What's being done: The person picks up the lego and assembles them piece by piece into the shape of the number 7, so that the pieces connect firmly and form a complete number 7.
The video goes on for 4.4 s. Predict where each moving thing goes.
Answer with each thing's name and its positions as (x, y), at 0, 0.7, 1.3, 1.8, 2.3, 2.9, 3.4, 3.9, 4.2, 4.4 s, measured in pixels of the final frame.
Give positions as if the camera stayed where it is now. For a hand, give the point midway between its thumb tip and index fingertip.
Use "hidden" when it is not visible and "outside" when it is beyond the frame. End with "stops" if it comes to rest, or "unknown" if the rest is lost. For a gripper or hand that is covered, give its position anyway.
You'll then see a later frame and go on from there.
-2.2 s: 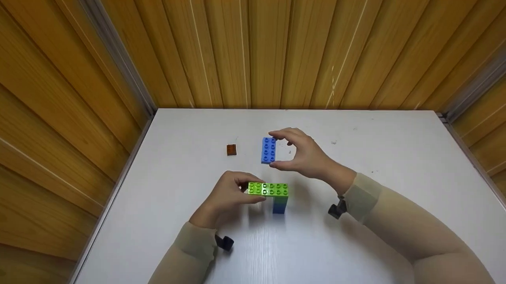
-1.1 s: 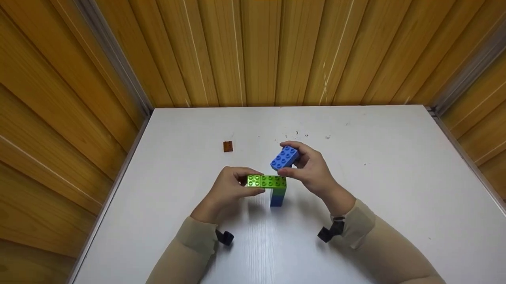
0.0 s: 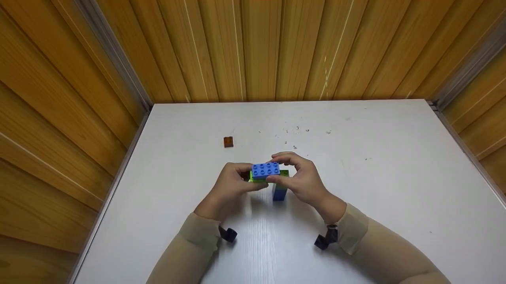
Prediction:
left hand: (271, 181) (270, 181) (270, 183) (269, 177) (267, 171) (266, 177) stops
right hand: (273, 174) (270, 179) (271, 178) (272, 178) (272, 179) (272, 178) (273, 179) (284, 148) (271, 134) (263, 129)

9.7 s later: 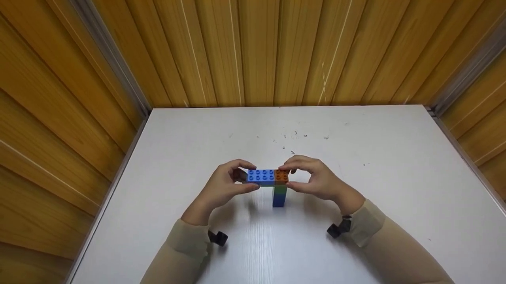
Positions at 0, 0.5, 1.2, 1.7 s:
lego structure with lime plate on green and blue column: (279, 189) (281, 181) (286, 160) (292, 149)
light blue 2x4 lego brick: (261, 176) (264, 167) (268, 146) (276, 134)
brown 2x2 lego brick: (281, 176) (283, 166) (285, 144) (292, 134)
left hand: (262, 180) (258, 172) (265, 153) (273, 141)
right hand: (287, 180) (292, 170) (295, 156) (302, 146)

